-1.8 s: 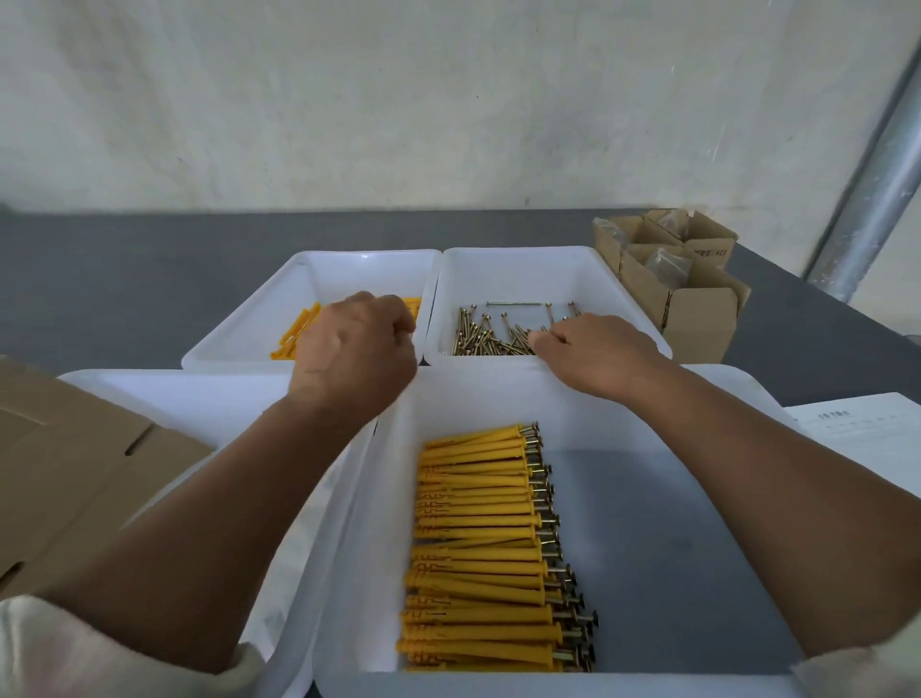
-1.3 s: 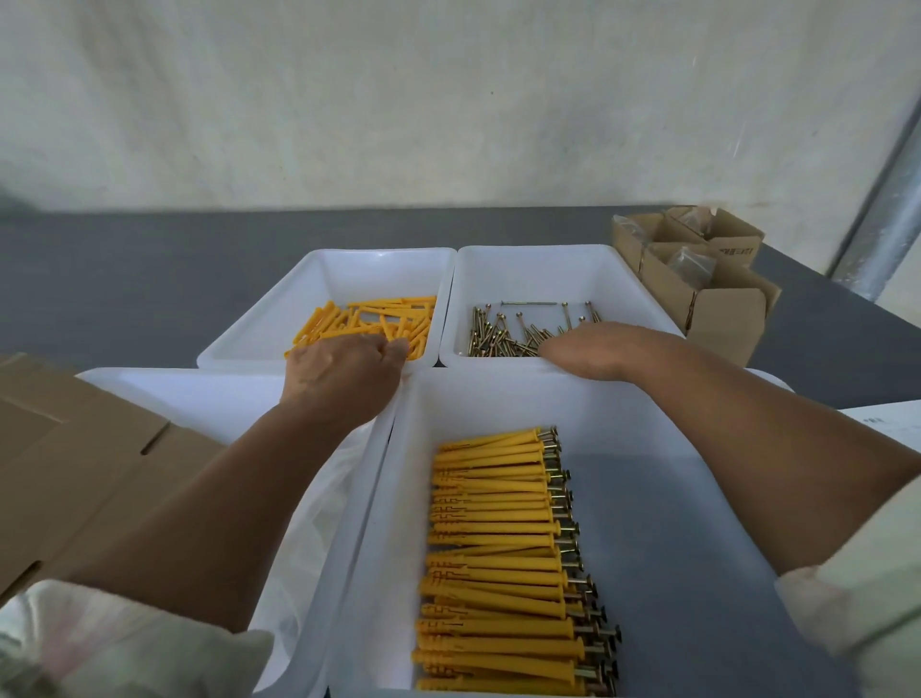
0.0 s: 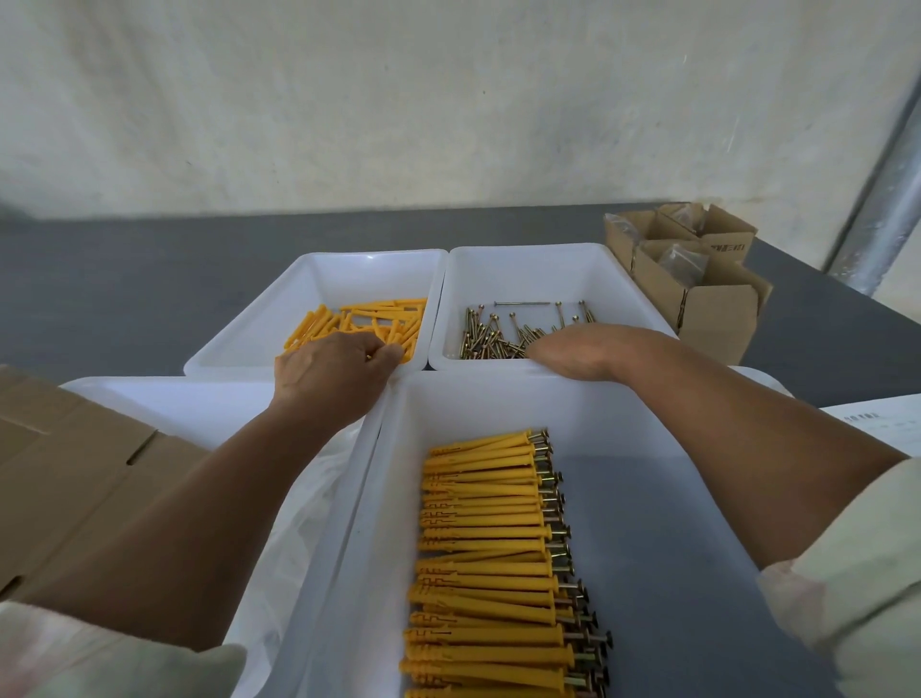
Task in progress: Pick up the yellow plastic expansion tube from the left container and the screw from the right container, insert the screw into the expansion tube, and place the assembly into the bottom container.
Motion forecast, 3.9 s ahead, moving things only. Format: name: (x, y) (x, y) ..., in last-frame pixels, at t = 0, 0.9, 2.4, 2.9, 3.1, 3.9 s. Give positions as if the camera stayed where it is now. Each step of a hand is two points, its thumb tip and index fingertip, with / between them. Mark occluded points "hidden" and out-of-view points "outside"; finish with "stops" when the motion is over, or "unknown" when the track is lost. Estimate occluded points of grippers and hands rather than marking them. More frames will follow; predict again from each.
yellow plastic expansion tube: hidden hidden (433, 346) (461, 364) (462, 364) (445, 348)
left hand: (393, 338)/(377, 376) (402, 349)/(395, 359) (391, 277)/(416, 301) (450, 326)/(445, 328) (451, 327)/(444, 307) (430, 314)/(426, 309)
right hand: (534, 350)/(532, 360) (539, 353)/(543, 375) (549, 352)/(561, 357) (554, 332)/(568, 343) (564, 317)/(569, 321) (507, 304)/(505, 320)

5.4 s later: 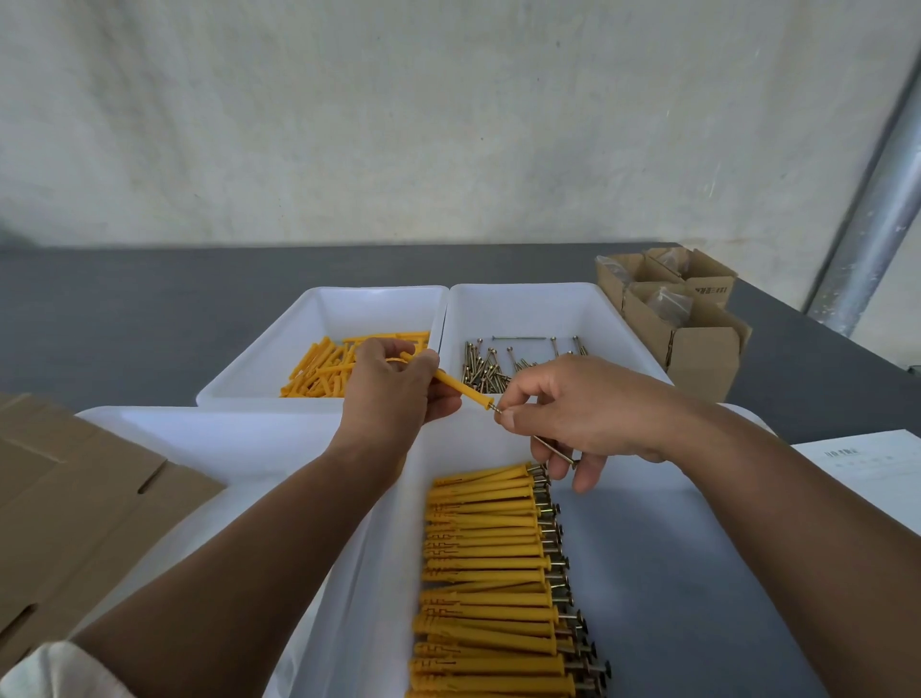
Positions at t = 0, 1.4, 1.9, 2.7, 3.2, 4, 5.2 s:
yellow plastic expansion tube: (449, 380) (466, 393) (481, 466) (468, 477) (483, 473) stops
long metal screw: (534, 436) (531, 437) hidden hidden (535, 466) stops
left hand: (431, 347)/(417, 341) (464, 373)/(448, 370) (457, 365)/(439, 365) (457, 368)/(439, 366) (458, 371)/(440, 366) (362, 373)/(367, 364) (408, 375)/(406, 372)
right hand: (497, 410)/(492, 417) (484, 408)/(487, 418) (511, 463)/(514, 475) (500, 493)/(510, 494) (525, 364)/(542, 396) (541, 385)/(547, 390) (551, 380)/(554, 389)

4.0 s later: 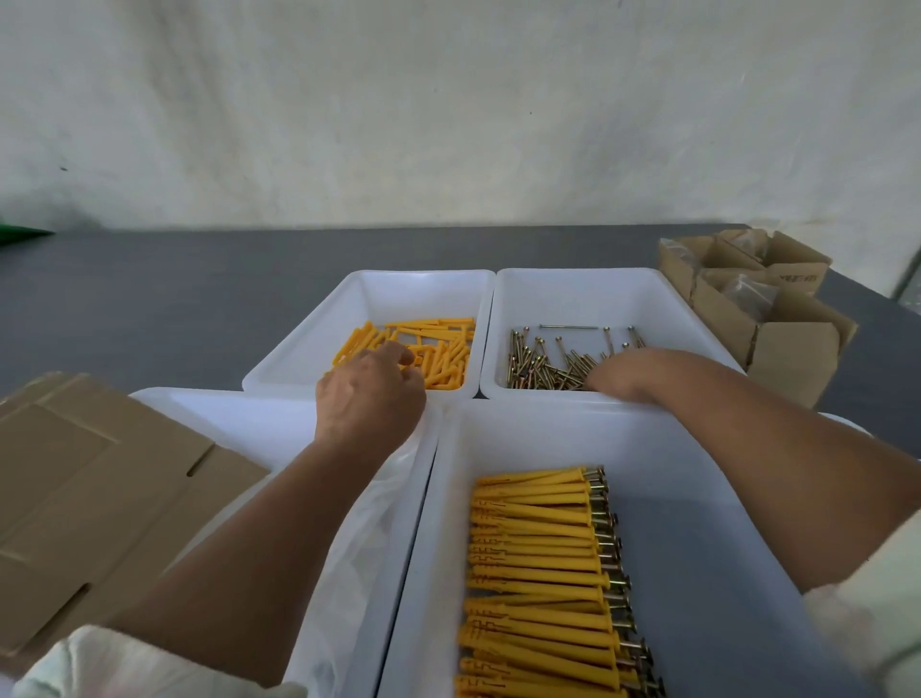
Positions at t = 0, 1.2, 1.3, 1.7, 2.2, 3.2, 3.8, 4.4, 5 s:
yellow plastic expansion tube: hidden (435, 375) (432, 370) (416, 328) (534, 404) (536, 454) (535, 464) stops
long metal screw: hidden hidden hidden hidden hidden (612, 343) (599, 352) (580, 377) (567, 391)
left hand: (405, 363)/(410, 354) (454, 367)/(452, 364) (446, 367)/(448, 357) (422, 328)/(431, 316) (516, 341)/(530, 350) (567, 404)/(574, 403) (573, 413)/(576, 412) (576, 405)/(562, 384) (573, 404)/(553, 378)
right hand: (595, 381)/(600, 386) (607, 376)/(609, 386) (608, 373)/(611, 382) (606, 372)/(614, 373) (615, 360)/(620, 366) (627, 320)/(635, 281) (611, 328)/(611, 291) (596, 342)/(586, 327) (566, 364)/(556, 371)

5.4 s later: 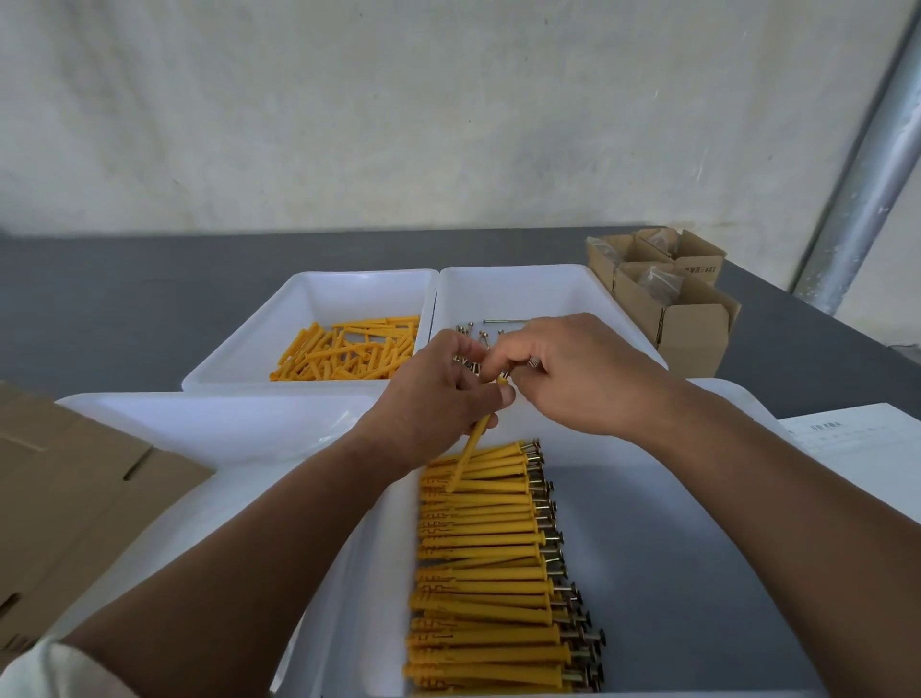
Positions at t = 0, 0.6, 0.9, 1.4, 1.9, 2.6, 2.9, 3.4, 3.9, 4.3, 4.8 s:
yellow plastic expansion tube: (473, 439) (479, 454) (490, 453) (502, 451) (500, 449) (511, 450) (510, 449) (476, 454) stops
long metal screw: (505, 376) (535, 442) stops
left hand: (514, 386)/(492, 360) (486, 376)/(483, 360) (467, 408)/(491, 390) (472, 442)/(491, 418) (480, 463)/(489, 445) (484, 489)/(496, 467) (487, 495)/(494, 467) (449, 390)/(474, 381) (361, 363)/(374, 360) (366, 355)/(368, 384) (367, 353)/(360, 394)
right hand: (508, 363)/(472, 374) (532, 438)/(514, 445) (526, 455)/(505, 462) (533, 424)/(519, 443) (555, 360)/(545, 377) (550, 361)/(539, 378) (565, 335)/(551, 354) (549, 348)/(568, 384) (555, 359)/(560, 361) (554, 366)/(552, 369) (554, 372)/(552, 369)

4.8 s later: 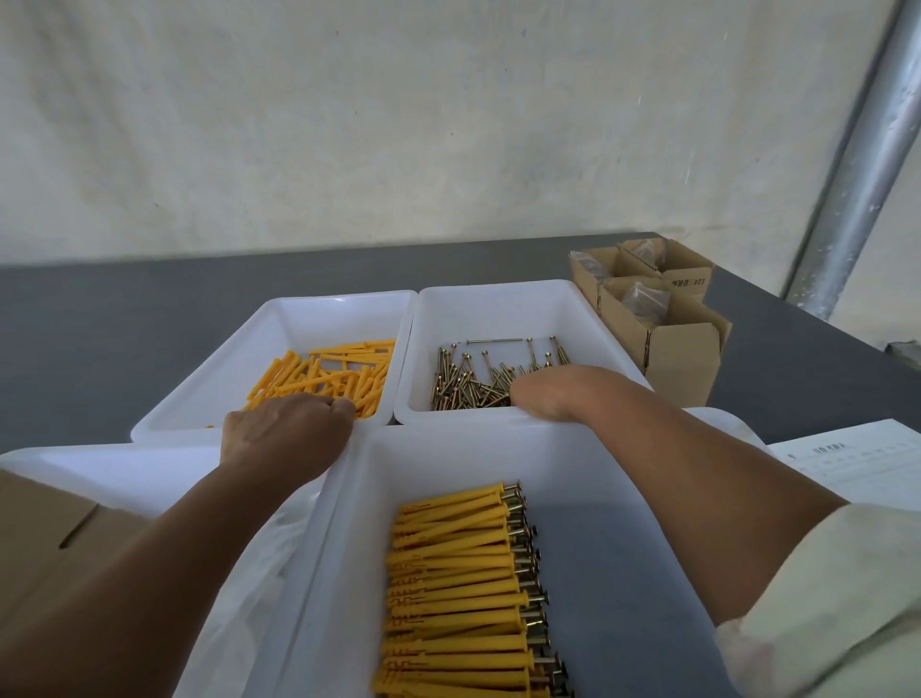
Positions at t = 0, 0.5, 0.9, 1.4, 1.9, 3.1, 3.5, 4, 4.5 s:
yellow plastic expansion tube: hidden hidden hidden hidden (323, 376) (449, 458) (454, 486) (457, 494) (455, 494)
long metal screw: hidden hidden hidden hidden hidden (472, 387) (495, 355) (493, 367) (479, 390)
left hand: (332, 390)/(327, 433) (332, 387)/(324, 435) (332, 388)/(327, 430) (338, 387)/(334, 419) (325, 377)/(325, 365) (451, 385)/(462, 387) (475, 421)/(482, 417) (483, 434)/(487, 426) (481, 429)/(464, 403)
right hand: (534, 402)/(533, 398) (533, 399)/(535, 398) (530, 388)/(537, 400) (523, 382)/(541, 390) (530, 384)/(540, 396) (463, 412)/(465, 308) (479, 368)/(502, 295) (480, 373)/(499, 310) (462, 385)/(478, 349)

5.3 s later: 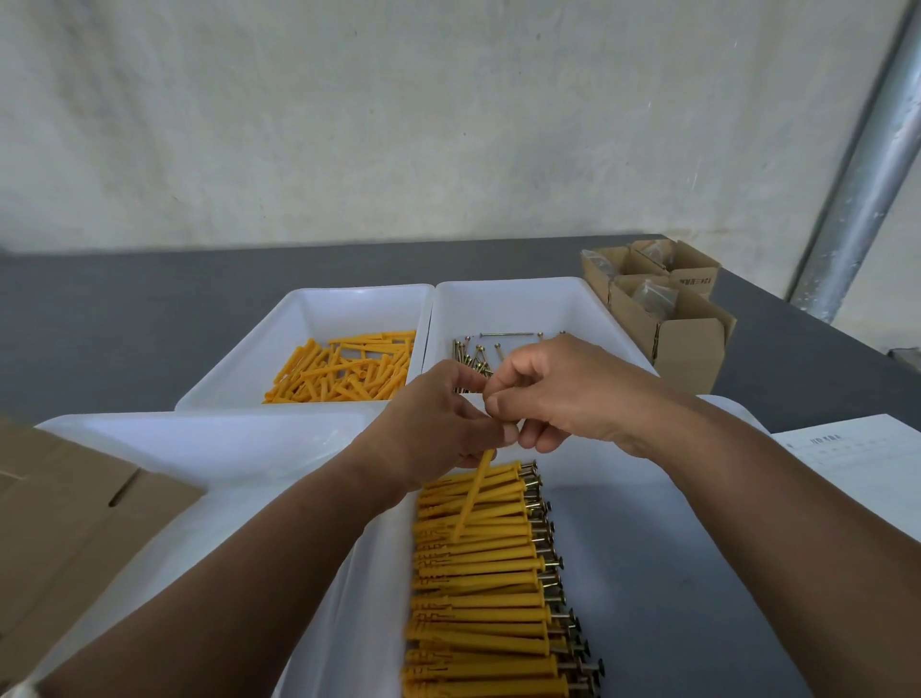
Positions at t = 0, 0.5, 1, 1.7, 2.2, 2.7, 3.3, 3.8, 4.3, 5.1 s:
yellow plastic expansion tube: (476, 484) (507, 445) (505, 490) (470, 536) (469, 538) (467, 531) hidden hidden hidden hidden
long metal screw: (505, 420) (523, 440) hidden hidden hidden hidden hidden hidden hidden hidden
left hand: (515, 430)/(496, 390) (514, 454)/(507, 388) (504, 495)/(523, 397) (492, 502)/(524, 388) (493, 475)/(518, 386) (449, 397)/(476, 346) (381, 365)/(367, 396) (398, 368)/(385, 387) (401, 370)/(393, 398) (362, 364)/(371, 348)
right hand: (487, 403)/(484, 405) (507, 432)/(501, 434) (516, 469)/(506, 478) (523, 508)/(510, 506) (533, 512)/(517, 516) (534, 549)/(526, 539) (493, 448)/(496, 461) (510, 374)/(527, 393) (522, 371)/(521, 371) (516, 380)/(515, 393)

